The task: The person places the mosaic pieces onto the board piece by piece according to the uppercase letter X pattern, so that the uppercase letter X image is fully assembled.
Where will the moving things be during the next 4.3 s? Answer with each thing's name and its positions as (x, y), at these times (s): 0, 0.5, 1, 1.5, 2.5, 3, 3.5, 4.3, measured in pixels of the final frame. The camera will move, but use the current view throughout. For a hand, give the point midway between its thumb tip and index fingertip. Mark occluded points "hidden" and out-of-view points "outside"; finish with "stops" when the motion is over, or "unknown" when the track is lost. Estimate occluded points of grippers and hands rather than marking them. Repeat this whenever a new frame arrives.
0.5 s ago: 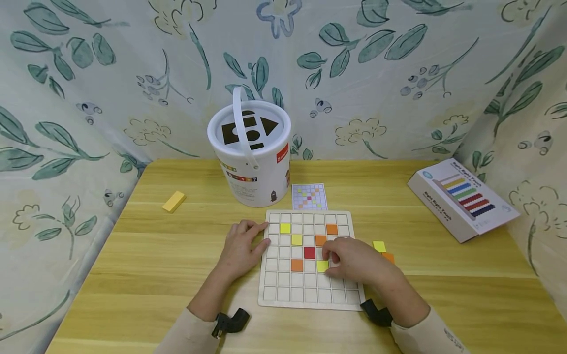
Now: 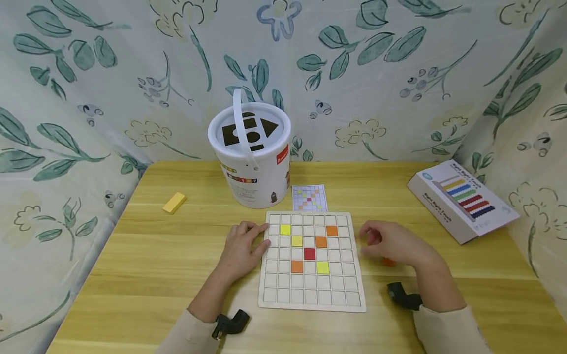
orange square mosaic tile: (389, 262) (384, 256) (374, 239) (359, 233) (285, 281) stops
yellow square mosaic tile: (379, 246) (379, 246) (374, 229) (374, 228) (373, 227) (373, 227) (373, 227) hidden
right hand: (364, 247) (389, 247) (383, 242) (366, 238) (293, 286) (292, 285) (291, 283) (348, 231)

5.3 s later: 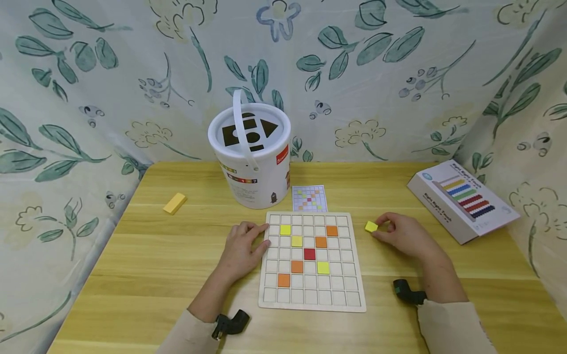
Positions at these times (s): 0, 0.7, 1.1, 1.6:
yellow square mosaic tile: (371, 226) (340, 259) (337, 281) (337, 283)
right hand: (378, 231) (349, 262) (346, 280) (346, 279)

